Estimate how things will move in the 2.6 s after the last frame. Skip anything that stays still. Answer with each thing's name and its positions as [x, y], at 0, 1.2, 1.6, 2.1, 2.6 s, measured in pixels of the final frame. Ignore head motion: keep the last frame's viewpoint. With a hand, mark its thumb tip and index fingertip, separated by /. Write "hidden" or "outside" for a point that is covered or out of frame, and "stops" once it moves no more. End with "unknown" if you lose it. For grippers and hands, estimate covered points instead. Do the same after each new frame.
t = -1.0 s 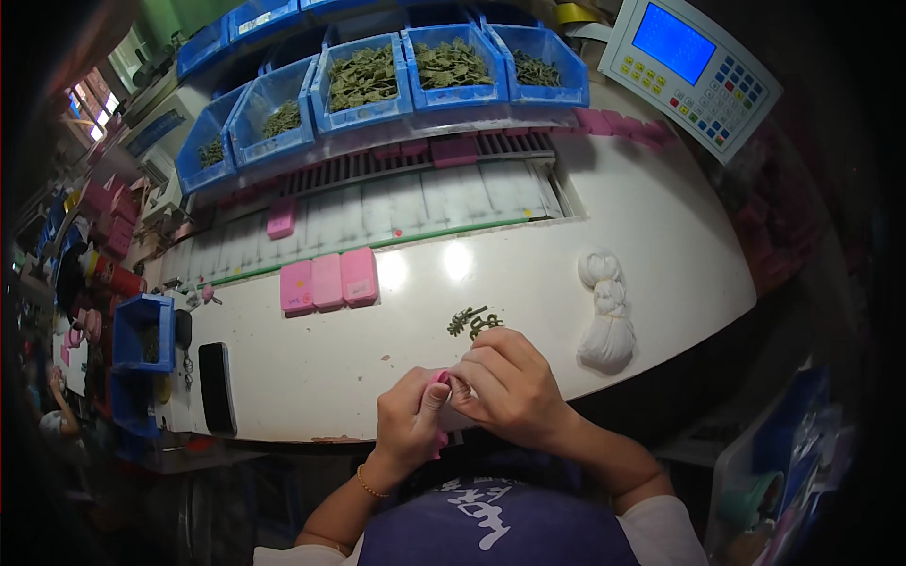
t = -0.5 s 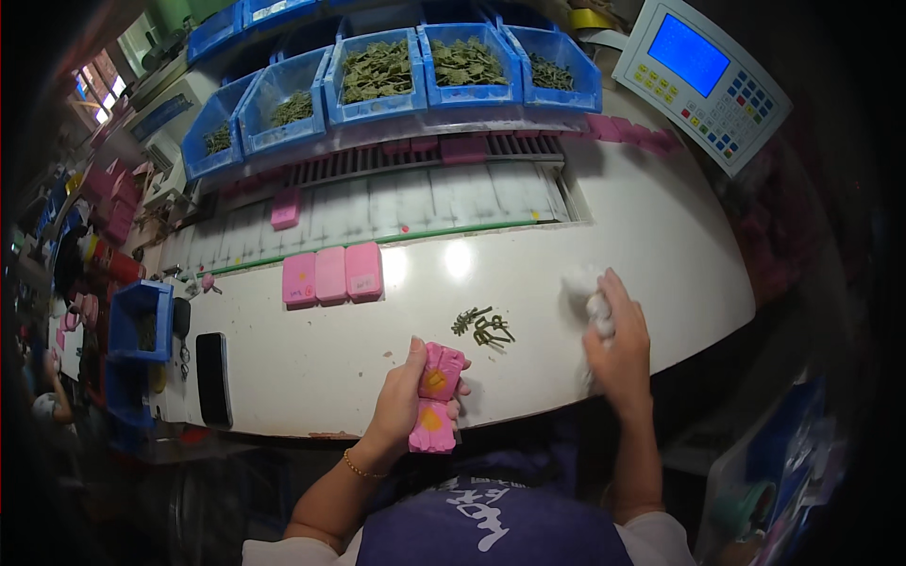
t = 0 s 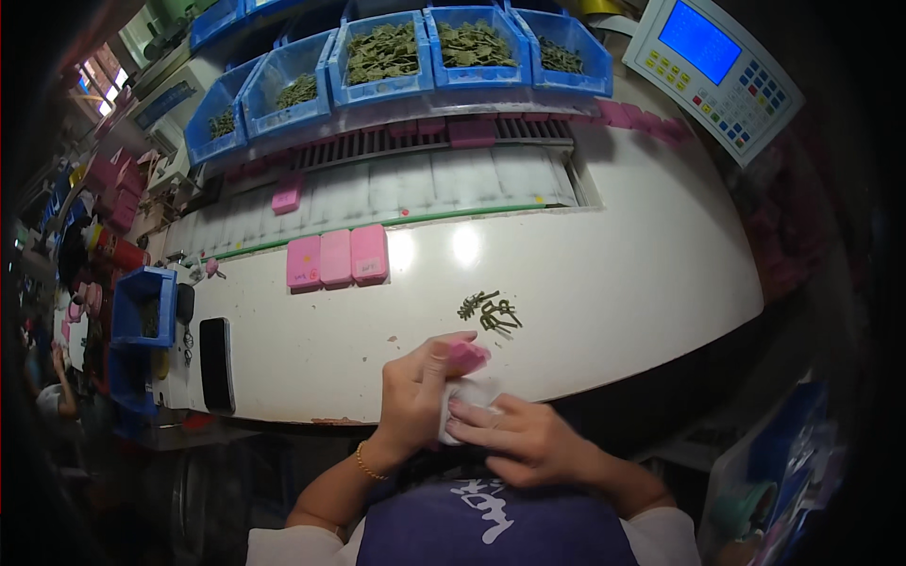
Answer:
pink two-part rubber mold: [462, 362] [372, 371] [364, 300] [454, 361] [449, 355]
white knotted cloth pouch: [471, 405] [615, 298] stops
left hand: [419, 334]/[462, 343] [384, 389]/[371, 346] [363, 314]/[333, 269] [442, 379]/[439, 346] [446, 370]/[434, 344]
right hand: [498, 451]/[454, 427] [515, 365]/[516, 339] [503, 363]/[503, 338] [457, 375]/[457, 348] [456, 370]/[471, 340]

